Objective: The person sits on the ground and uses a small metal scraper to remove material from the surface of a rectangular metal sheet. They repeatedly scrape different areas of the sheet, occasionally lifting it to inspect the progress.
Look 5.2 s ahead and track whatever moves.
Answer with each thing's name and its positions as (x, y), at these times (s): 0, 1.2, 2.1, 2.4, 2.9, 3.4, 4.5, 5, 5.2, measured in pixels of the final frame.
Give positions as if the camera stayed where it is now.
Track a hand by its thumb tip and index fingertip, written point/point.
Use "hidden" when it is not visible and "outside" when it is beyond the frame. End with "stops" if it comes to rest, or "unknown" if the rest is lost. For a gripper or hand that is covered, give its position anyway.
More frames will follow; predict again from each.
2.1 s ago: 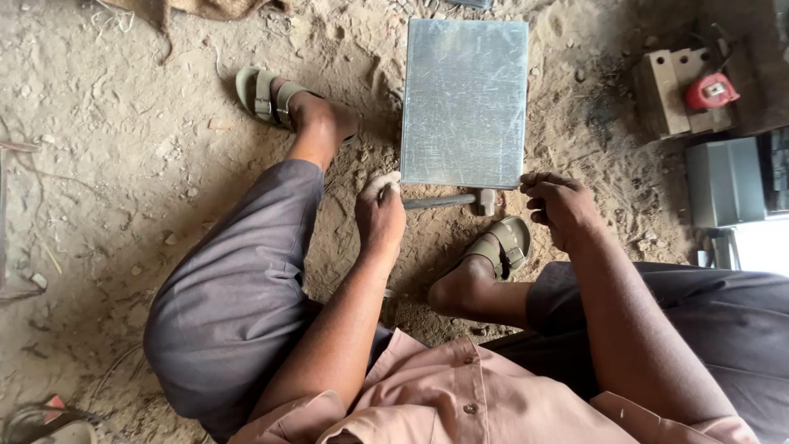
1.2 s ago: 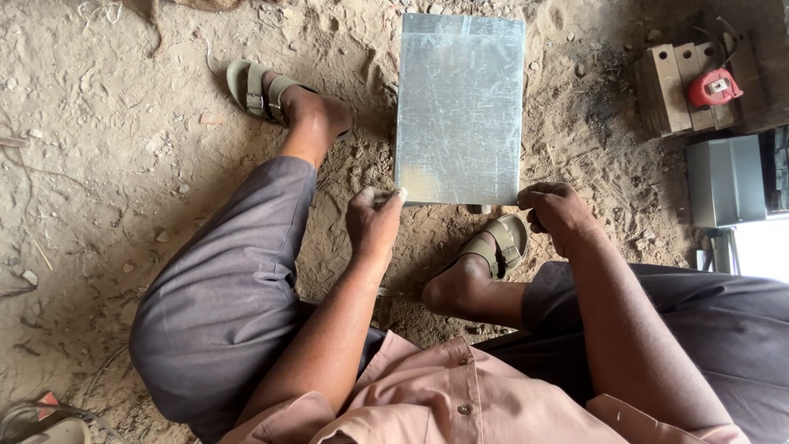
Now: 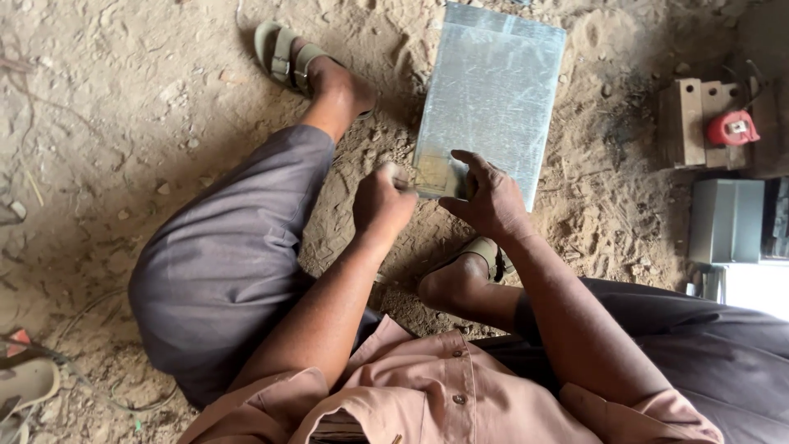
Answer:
rectangular galvanized metal sheet: (488, 113) (481, 121) (485, 123) (479, 129) (477, 124) (468, 122) (468, 109) (471, 107) (468, 99)
small square metal template: (430, 174) (425, 183) (427, 182) (426, 190) (425, 188) (414, 186) (419, 178) stops
small scribing tool with brass ring: hidden (458, 196) (462, 190) (488, 177) (457, 174) (432, 216) (423, 150) (418, 148) (438, 156)
left hand: (407, 197)/(406, 187) (405, 198)/(404, 190) (410, 203)/(404, 189) (417, 197)/(399, 188) (422, 180)/(400, 192) (421, 169)/(415, 203) stops
right hand: (441, 206)/(456, 152) (431, 205)/(441, 167) (437, 208)/(449, 170) (482, 184)/(482, 155) (456, 176)/(465, 158) (429, 213)/(424, 201) (421, 155)/(409, 145) (424, 151)/(410, 148) (404, 144)/(391, 144)

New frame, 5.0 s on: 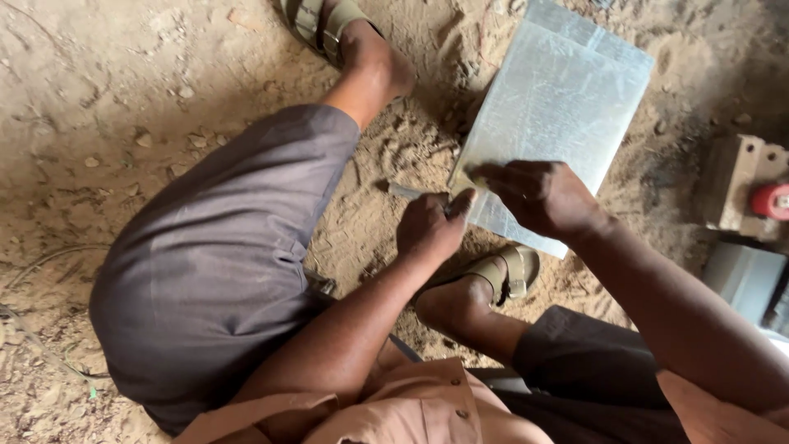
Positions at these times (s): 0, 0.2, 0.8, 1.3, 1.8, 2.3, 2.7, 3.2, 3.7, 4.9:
rectangular galvanized metal sheet: (551, 138) (547, 126) (542, 139) (556, 146) (561, 194) (561, 189) (559, 189) (557, 185) (553, 181) (546, 164)
small square metal template: (465, 197) (459, 193) (458, 205) (419, 187) (469, 218) (473, 218) (467, 213) (467, 213) (463, 212) (455, 199)
small scribing tool with brass ring: (478, 176) (500, 191) (568, 235) hidden hidden hidden hidden hidden hidden (477, 183)
left hand: (469, 193)/(452, 228) (461, 188)/(448, 220) (479, 197)/(442, 192) (410, 188)/(423, 191) (465, 215)/(471, 225) (465, 216)/(467, 229) (443, 236)/(441, 227) (444, 230)/(437, 222) (437, 228)/(437, 221) (463, 197)/(446, 222)
right hand: (486, 182)/(468, 174) (462, 168)/(445, 163) (595, 227)/(584, 229) (525, 227)/(521, 241) (652, 220)/(645, 229) (478, 247)/(496, 202) (471, 245)/(490, 188) (472, 246)/(491, 198) (468, 240)/(479, 200) (480, 187)/(470, 178)

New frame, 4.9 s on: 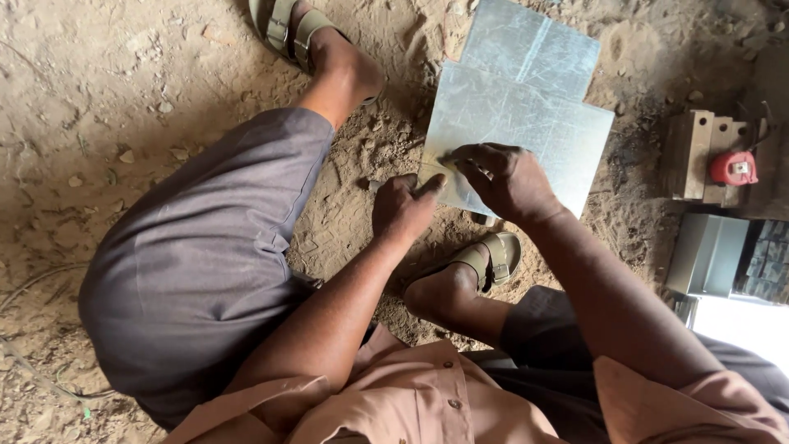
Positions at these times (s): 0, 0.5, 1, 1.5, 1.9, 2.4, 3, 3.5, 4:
rectangular galvanized metal sheet: (515, 142) (521, 140) (521, 139) (516, 145) (518, 150) (542, 164) (532, 150) (539, 156) (528, 151)
small square metal template: (434, 181) (436, 178) (437, 176) (432, 181) (437, 183) (407, 158) (464, 204) (465, 200) (454, 202)
left hand: (441, 179)/(426, 205) (442, 180)/(422, 201) (442, 177)/(423, 196) (439, 180)/(425, 204) (447, 182)/(425, 190) (402, 157)/(409, 162) (458, 202)/(461, 207) (424, 187)/(428, 193) (429, 213)/(428, 209)
right hand: (454, 165)/(445, 158) (441, 156)/(430, 148) (460, 157)/(446, 148) (465, 176)/(461, 150) (480, 242)/(476, 231) (528, 212)/(521, 223) (493, 227)/(521, 174) (460, 227)/(478, 187) (454, 229)/(475, 184)

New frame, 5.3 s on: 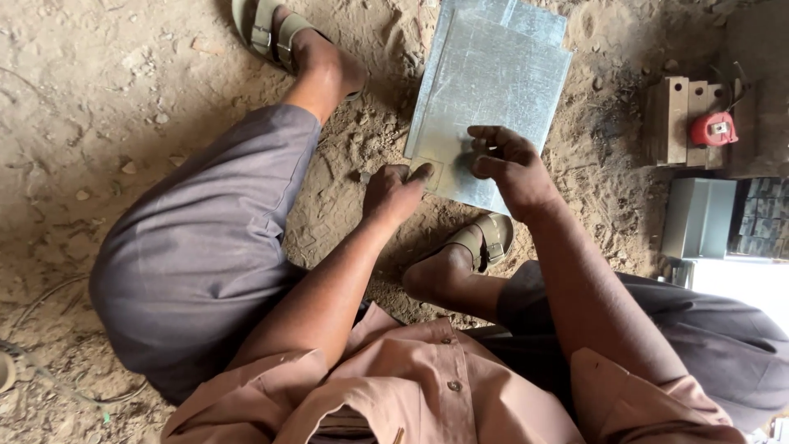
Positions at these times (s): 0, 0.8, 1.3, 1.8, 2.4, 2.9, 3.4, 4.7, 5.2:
rectangular galvanized metal sheet: (492, 113) (492, 102) (490, 94) (489, 100) (487, 115) (486, 118) (497, 121) (510, 142) (506, 138)
small square metal template: (425, 175) (424, 170) (424, 165) (425, 166) (421, 179) (420, 178) (441, 180) (433, 173) (430, 173)
small scribing tool with brass ring: (478, 148) hidden hidden hidden (456, 186) (447, 221) hidden hidden hidden
left hand: (430, 167)/(388, 166) (429, 173)/(403, 176) (429, 161)/(406, 178) (430, 161)/(414, 181) (422, 174)/(392, 173) (426, 169)/(398, 168) (437, 179)/(422, 180) (404, 167)/(408, 167) (405, 187)/(405, 179)
right hand: (474, 165)/(469, 133) (426, 138)/(405, 128) (417, 133)/(401, 124) (447, 148)/(434, 133) (451, 183)/(455, 179) (445, 224)/(446, 214) (478, 191)/(472, 211) (436, 197)/(448, 153) (433, 197)/(445, 156)

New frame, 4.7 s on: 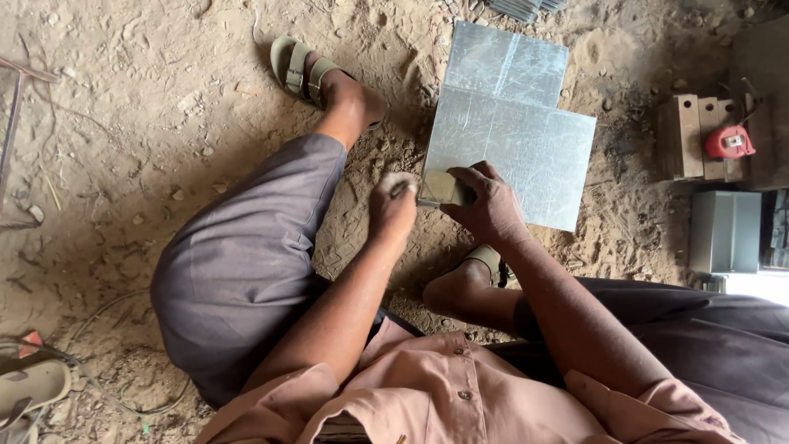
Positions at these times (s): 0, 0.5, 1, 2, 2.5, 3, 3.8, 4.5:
rectangular galvanized metal sheet: (508, 158) (504, 155) (502, 151) (487, 142) (483, 143) (492, 146) (486, 141) (494, 151)
small square metal template: (438, 187) (436, 188) (432, 184) (423, 182) (421, 183) (423, 183) (416, 173) (424, 182)
left hand: (411, 183)/(416, 183) (413, 201)/(413, 194) (424, 200)/(410, 191) (422, 177)/(418, 203) (422, 175)/(410, 195) (429, 180)/(408, 197) (417, 175)/(413, 198) (423, 177)/(408, 193)
right hand: (442, 209)/(452, 169) (439, 210)/(449, 172) (437, 205)/(446, 171) (434, 159)/(423, 150) (428, 163)/(413, 153) (436, 162)/(417, 153) (434, 178)/(438, 171) (454, 213)/(452, 207)

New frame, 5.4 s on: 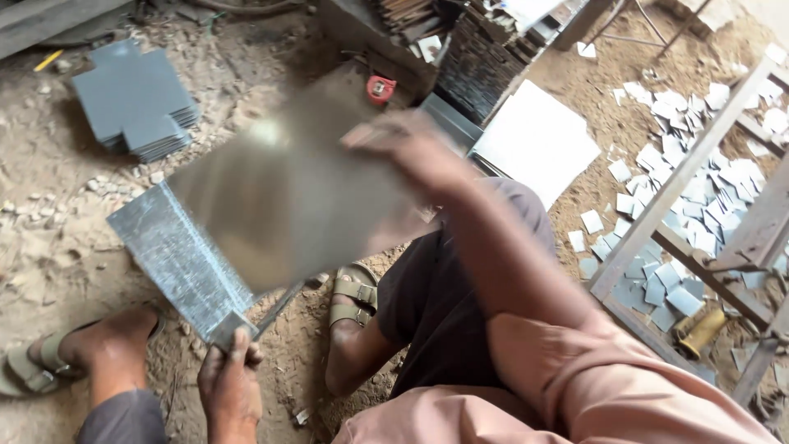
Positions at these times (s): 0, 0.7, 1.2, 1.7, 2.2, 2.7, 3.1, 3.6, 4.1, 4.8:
rectangular galvanized metal sheet: (302, 183) (642, 140) (583, 113) (570, 119) (533, 126) stops
small square metal template: (232, 332) (239, 345) (239, 347) (239, 348) (228, 350) (224, 354) (223, 357) (260, 340) (273, 329) (275, 326)
right hand: (377, 157)/(382, 139) (629, 170)/(626, 179) (574, 143)/(571, 153) (549, 154)/(543, 162) (526, 162)/(522, 170) (536, 98)/(544, 103) (327, 257)/(325, 264) (284, 334)/(282, 330) (292, 330)/(284, 322) (294, 325)/(293, 320)

